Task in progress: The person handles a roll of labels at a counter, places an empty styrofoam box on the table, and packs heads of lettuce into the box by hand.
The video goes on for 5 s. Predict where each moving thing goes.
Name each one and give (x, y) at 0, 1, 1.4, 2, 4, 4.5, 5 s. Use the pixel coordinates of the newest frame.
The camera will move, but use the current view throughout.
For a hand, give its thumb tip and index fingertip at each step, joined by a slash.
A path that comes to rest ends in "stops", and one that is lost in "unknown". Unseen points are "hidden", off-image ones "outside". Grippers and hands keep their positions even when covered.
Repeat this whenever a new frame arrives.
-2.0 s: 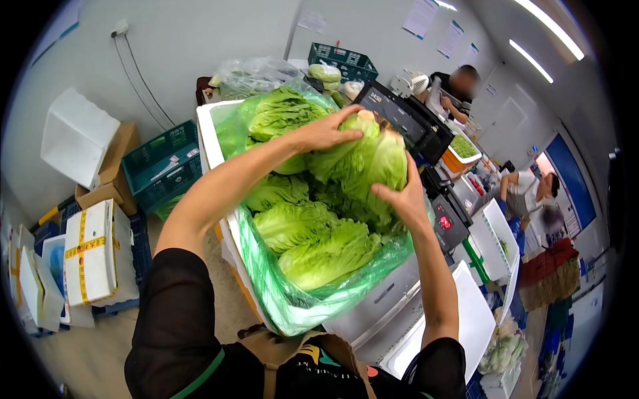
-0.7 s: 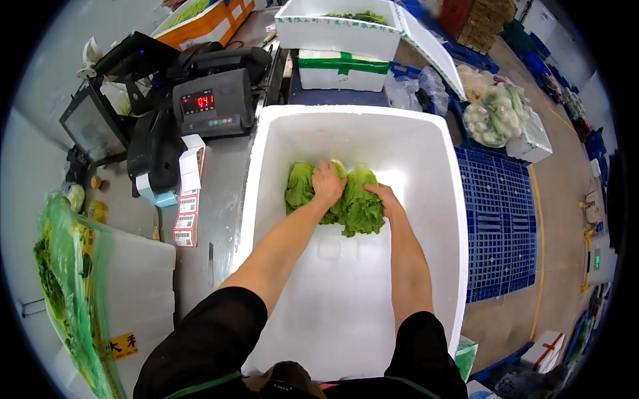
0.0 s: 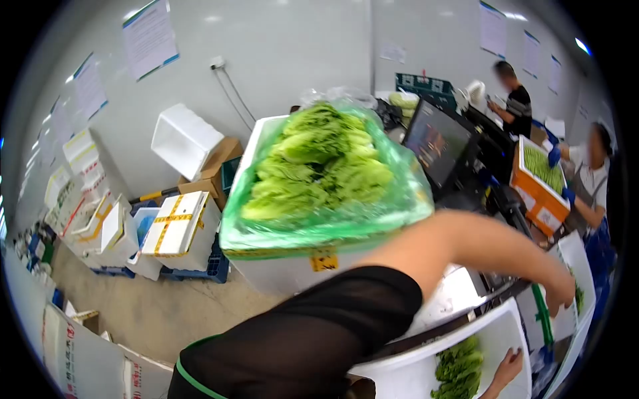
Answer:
green lettuce head: (315, 125) (308, 121) (316, 115) (400, 77) outside stops
green lettuce head: (305, 148) (307, 148) (335, 120) (454, 117) (376, 380) hidden hidden
left hand: (549, 317)/(559, 308) (285, 140)/(284, 132) (315, 104)/(313, 97) (412, 42)/(420, 24) (483, 282)/(489, 270) (299, 135)/(301, 126) (306, 136)/(305, 112)
right hand: (510, 351)/(518, 350) (315, 161)/(293, 131) (326, 130)/(339, 104) (472, 100)/(480, 91) (377, 390)/(367, 378) (382, 393)/(382, 382) (243, 194)/(245, 171)

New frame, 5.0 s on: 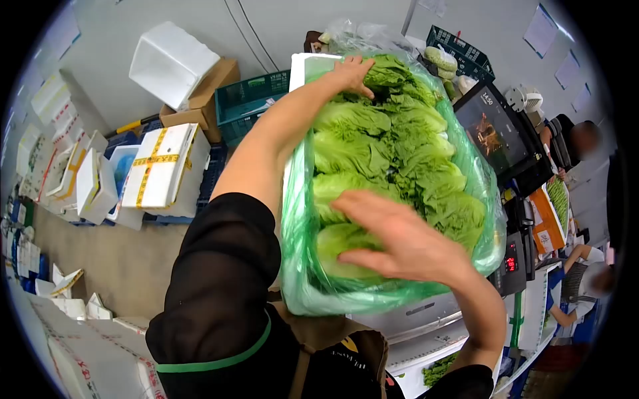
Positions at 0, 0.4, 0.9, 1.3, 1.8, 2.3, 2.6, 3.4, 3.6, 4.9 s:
green lettuce head: (384, 77) (375, 52) (415, 31) (537, 310) (408, 385) (392, 387) (396, 375) (399, 379) stops
green lettuce head: (354, 251) (365, 243) (452, 237) (530, 362) outside outside (389, 391) stops
green lettuce head: (434, 185) (434, 185) (434, 185) (434, 185) (434, 185) (434, 185) (434, 185) (434, 185) (432, 183) (416, 172)
green lettuce head: (456, 219) (456, 219) (456, 219) (456, 219) (456, 219) (456, 219) (456, 219) (456, 219) (456, 219) (431, 222)
left hand: (370, 97)/(372, 62) (374, 64)/(365, 52) (420, 24)/(408, 31) (567, 315)/(558, 302) (403, 390)/(400, 382) (383, 387)/(384, 379) (384, 380)/(383, 373) (517, 369)/(521, 359) (515, 176)/(508, 168) (400, 183)/(448, 156)
right hand: (346, 259)/(341, 203) (353, 272)/(330, 213) (487, 240)/(488, 183) (526, 378)/(551, 366) outside outside (387, 389)/(403, 384) (475, 356)/(485, 348) (504, 288)/(517, 274) (427, 236)/(469, 205)

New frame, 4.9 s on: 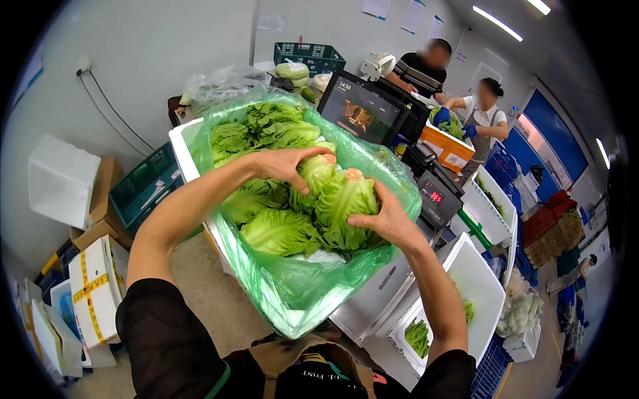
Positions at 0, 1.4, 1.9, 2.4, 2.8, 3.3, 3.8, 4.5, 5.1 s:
green lettuce head: (313, 182) (431, 352) (428, 351) (423, 355) (424, 354) (423, 353) (421, 353) hidden hidden
green lettuce head: (345, 209) (436, 366) (436, 366) (428, 366) (425, 364) (432, 361) (430, 361) hidden hidden
bunch of green lettuce heads: (290, 132) (290, 132) (290, 132) (290, 132) (290, 132) (290, 132) (290, 132) (290, 132) (293, 144)
left hand: (306, 197)/(331, 155) (424, 363)/(431, 367) (421, 365)/(428, 370) (419, 361)/(425, 364) (419, 359)/(428, 360) (420, 359)/(427, 360) (421, 365)/(420, 367) (452, 195)/(450, 181) (292, 116)/(284, 109)
right hand: (349, 221)/(367, 180) (432, 373)/(428, 371) (434, 377)/(436, 372) (425, 370)/(430, 367) (428, 358)/(428, 360) (434, 358)/(438, 363) (426, 364)/(424, 373) (470, 211)/(466, 194) (312, 147)/(323, 163)

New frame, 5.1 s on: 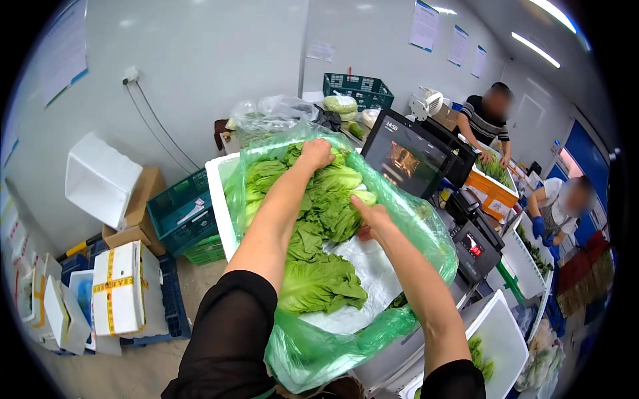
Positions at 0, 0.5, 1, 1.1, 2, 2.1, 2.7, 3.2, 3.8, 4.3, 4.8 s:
bunch of green lettuce heads: (332, 192) (334, 191) (331, 187) (331, 187) (314, 174) (311, 174) (323, 178) (306, 174) (293, 163) (531, 318) (499, 381)
left hand: (334, 160)/(327, 151) (334, 166)/(318, 148) (317, 168)/(304, 148) (317, 169)/(306, 147) (297, 172)/(288, 136) (297, 170)/(288, 136) (313, 164)/(299, 137) (298, 163)/(278, 134) (271, 154)/(250, 114) (567, 251)/(576, 194) (495, 358)/(491, 350)
right hand: (350, 198)/(362, 214) (344, 200)/(357, 204) (339, 204)/(367, 194) (339, 201)/(369, 194) (310, 201)/(343, 165) (303, 192)/(344, 160) (353, 157)/(342, 167) (302, 168)/(310, 164) (284, 191)/(301, 160) (580, 269)/(570, 240) (517, 376)/(507, 370)

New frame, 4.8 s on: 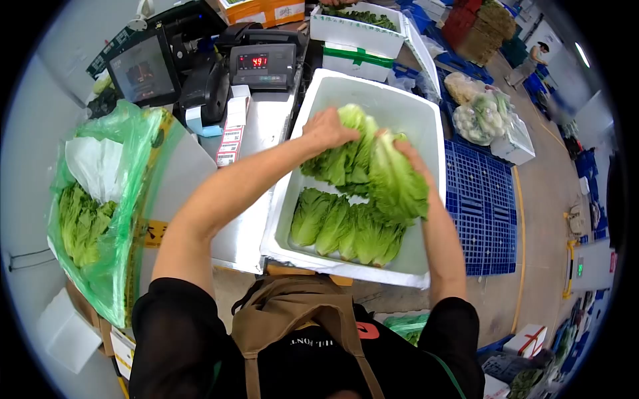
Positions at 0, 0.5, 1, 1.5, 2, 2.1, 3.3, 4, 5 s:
bunch of green lettuce heads: (367, 165) (347, 175) (347, 172) (339, 175) (331, 174) stops
bunch of green lettuce heads: (85, 227) (85, 227) (85, 227) (85, 227) (85, 227) (85, 227) (79, 214) (44, 125) (383, 187)
left hand: (352, 138)/(338, 133) (335, 159)/(323, 151) (330, 156)/(324, 146) (324, 176)/(318, 163) (233, 47)/(242, 22) (97, 111)/(104, 79) (70, 219)/(61, 195) unknown
right hand: (398, 141)/(380, 141) (372, 155)/(360, 162) (366, 151)/(375, 163) (357, 189)/(370, 174) (302, 88)/(303, 69) (210, 86)/(200, 65) (95, 229)/(81, 187) (46, 128)/(59, 90) (396, 186)/(412, 174)

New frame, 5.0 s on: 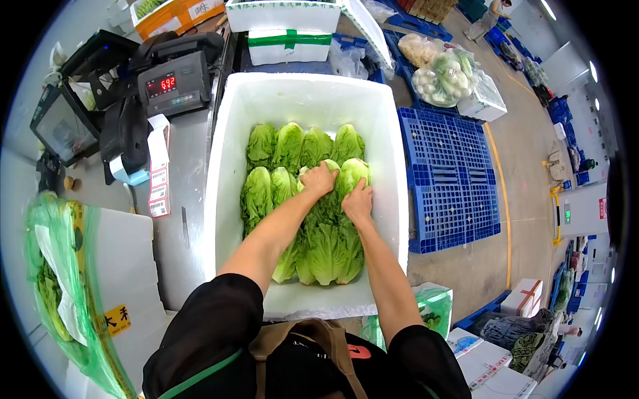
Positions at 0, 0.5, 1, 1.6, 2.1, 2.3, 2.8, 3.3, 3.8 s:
bunch of green lettuce heads: (49, 327) (49, 327) (49, 327) (49, 327) (50, 321) (50, 316) (49, 309) (50, 313) (47, 308)
right hand: (349, 193)/(366, 177) (340, 177)/(351, 164) (345, 177)/(353, 165) (40, 243)/(31, 240) (71, 328)/(55, 337) (71, 325)/(53, 328) (69, 323)/(50, 320) (67, 320)/(50, 321) (54, 310)/(36, 293)

